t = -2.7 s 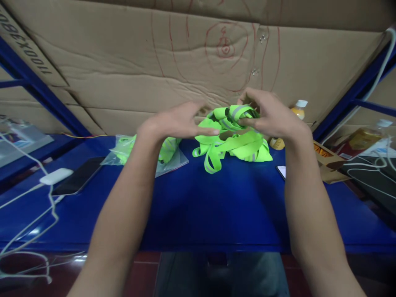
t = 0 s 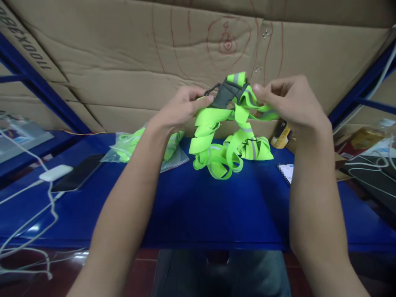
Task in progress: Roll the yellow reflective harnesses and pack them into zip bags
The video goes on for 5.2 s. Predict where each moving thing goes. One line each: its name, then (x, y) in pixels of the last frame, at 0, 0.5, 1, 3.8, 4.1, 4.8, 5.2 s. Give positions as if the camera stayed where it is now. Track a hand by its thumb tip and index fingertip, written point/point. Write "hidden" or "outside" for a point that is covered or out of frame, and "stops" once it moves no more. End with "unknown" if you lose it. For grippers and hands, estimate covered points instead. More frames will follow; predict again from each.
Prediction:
yellow reflective harness: (224, 124) (243, 130) (235, 133) (208, 155) (210, 181) (220, 184) (229, 193)
left hand: (221, 101)/(214, 111) (222, 116)/(220, 117) (240, 112)/(241, 97) (33, 83)/(57, 99) (108, 85)/(107, 90) (215, 161)/(223, 159) (223, 169)/(228, 163)
right hand: (251, 86)/(267, 101) (250, 105)/(258, 109) unknown

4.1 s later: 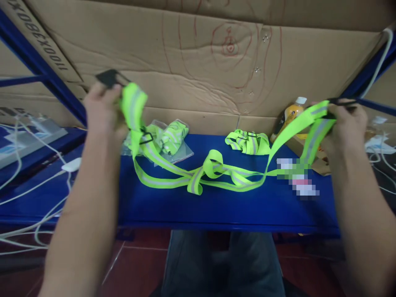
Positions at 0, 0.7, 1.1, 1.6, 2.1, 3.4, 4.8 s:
yellow reflective harness: (213, 171) (223, 175) (230, 183) (216, 172) (222, 170) (218, 172) (216, 174)
left hand: (127, 87)/(124, 90) (218, 154)/(225, 153) (225, 162)/(229, 156) (218, 147)/(213, 147) (224, 148)/(220, 148) (222, 153)/(218, 147) (225, 148)/(217, 153)
right hand: (312, 107)/(325, 100) (234, 163)/(234, 166) (234, 163)/(233, 163) (223, 158)/(220, 135) (245, 152)/(228, 138) (222, 167)/(225, 152) (230, 157)/(219, 152)

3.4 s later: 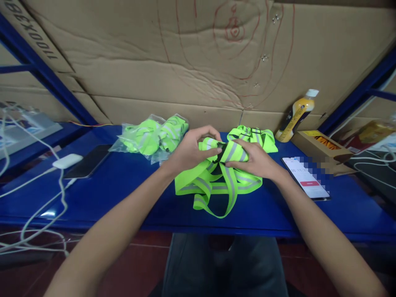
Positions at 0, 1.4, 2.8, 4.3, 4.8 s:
yellow reflective harness: (220, 172) (218, 173) (219, 165) (220, 149) (227, 158)
left hand: (224, 151)/(220, 143) (228, 145)/(219, 151) (221, 142)/(214, 154) (224, 142)/(220, 135) (234, 157)/(235, 149)
right hand: (224, 166)/(227, 149) (234, 155)/(221, 149) (222, 156)/(225, 140) (224, 157)/(224, 132) (231, 155)/(222, 142)

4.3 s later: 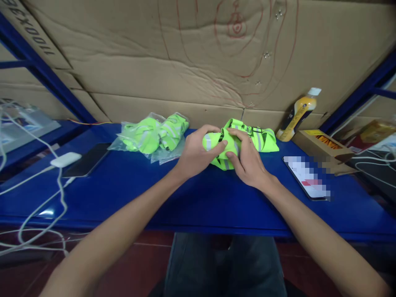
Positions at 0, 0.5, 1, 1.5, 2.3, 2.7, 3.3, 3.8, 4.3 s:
yellow reflective harness: (222, 148) (229, 158) (234, 158) (220, 162) (235, 157) (224, 158) (232, 160) (226, 155) (229, 149)
left hand: (225, 141)/(221, 134) (236, 157)/(237, 148) (235, 150)/(236, 134) (231, 149)/(219, 157) (232, 159)/(238, 151) (233, 160)/(223, 156) (231, 168)/(230, 156) (236, 148)/(218, 162) (228, 146)/(226, 140)
right hand: (225, 157)/(226, 131) (233, 155)/(223, 141) (234, 158)/(234, 152) (233, 156)/(219, 157) (236, 164)/(235, 162) (245, 155)/(225, 144) (229, 171)/(235, 170) (229, 155)/(228, 149) (236, 156)/(234, 136)

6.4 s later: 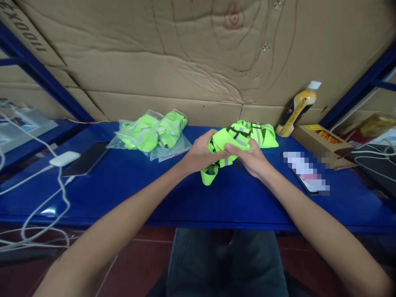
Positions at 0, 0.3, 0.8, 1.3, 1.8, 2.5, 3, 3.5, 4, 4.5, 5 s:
yellow reflective harness: (224, 148) (233, 141) (218, 153) (218, 142) (218, 141) (221, 146) (221, 149) (219, 152) (222, 156) (223, 149) (235, 142)
left hand: (234, 154)/(226, 140) (235, 142)/(233, 148) (225, 132)/(230, 143) (226, 137)/(224, 135) (228, 132)/(224, 134) (228, 145)/(226, 145) (226, 141)/(219, 126) (223, 144)/(215, 136) (230, 151)/(223, 141) (218, 138)/(217, 118) (191, 149)/(190, 147)
right hand: (227, 146)/(228, 136) (236, 136)/(239, 130) (214, 173)/(212, 144) (222, 147)/(226, 120) (220, 148)/(222, 126) (226, 132)/(225, 125) (221, 134)/(224, 124) (223, 140)/(222, 124) (220, 135)/(216, 138) (221, 131)/(223, 131) (238, 123)/(240, 124)

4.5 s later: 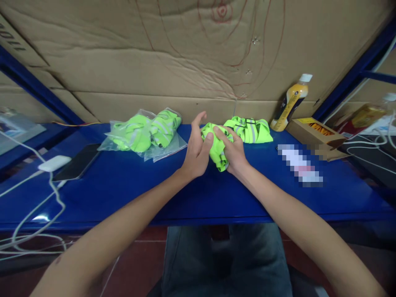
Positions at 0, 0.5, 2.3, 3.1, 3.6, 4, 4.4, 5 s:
yellow reflective harness: (217, 145) (229, 138) (232, 137) (231, 150) (224, 153) (223, 159) (224, 163) (230, 161)
empty clear zip bag: (170, 148) (163, 152) (200, 132) (207, 127) (207, 132) (205, 141) (211, 139) (208, 139)
left hand: (210, 135)/(208, 114) (186, 148)/(184, 146) (206, 125)/(192, 134) (201, 130)/(201, 131) (206, 130)/(205, 131) (206, 134)/(203, 134) (208, 130)/(202, 134) (217, 157)/(225, 128)
right hand: (213, 127)/(217, 128) (230, 118)/(233, 120) (244, 110)/(221, 123) (219, 145)/(215, 126) (216, 155)/(208, 128) (217, 161)/(210, 143) (213, 166)/(214, 146) (221, 161)/(226, 139)

